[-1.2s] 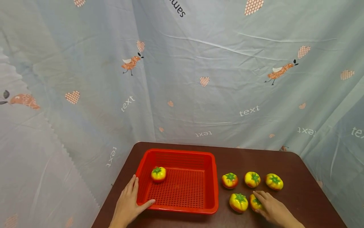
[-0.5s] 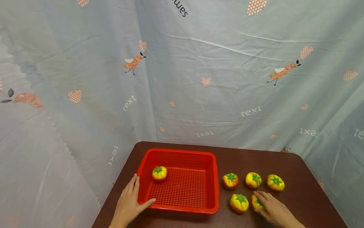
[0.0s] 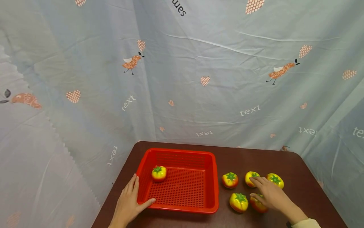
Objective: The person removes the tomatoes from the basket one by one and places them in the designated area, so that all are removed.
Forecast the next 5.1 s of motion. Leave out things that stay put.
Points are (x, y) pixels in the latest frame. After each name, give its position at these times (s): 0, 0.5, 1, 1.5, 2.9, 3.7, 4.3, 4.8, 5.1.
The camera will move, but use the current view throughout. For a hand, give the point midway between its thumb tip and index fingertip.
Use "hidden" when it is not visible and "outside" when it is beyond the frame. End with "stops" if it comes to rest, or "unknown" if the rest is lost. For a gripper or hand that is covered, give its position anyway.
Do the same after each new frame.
yellow-red tomato with green top: (159, 174) (159, 174) (159, 174) (159, 174) (159, 174) (158, 173) (157, 173) (166, 165) (171, 163)
right hand: (241, 186) (224, 168) (201, 163) (181, 164) (152, 171) (153, 173) (152, 172) (160, 164) (165, 162)

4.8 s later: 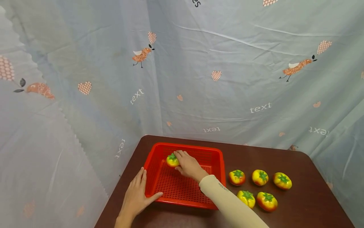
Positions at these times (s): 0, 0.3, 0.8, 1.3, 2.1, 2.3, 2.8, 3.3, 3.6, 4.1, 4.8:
yellow-red tomato with green top: (173, 160) (179, 158) (189, 155) (211, 151) (245, 155) (252, 159) (271, 173) (286, 193) (286, 203) (290, 206) (291, 207)
right hand: (167, 159) (172, 158) (183, 154) (204, 150) (237, 155) (245, 159) (263, 173) (279, 195) (277, 202) (281, 206) (283, 207)

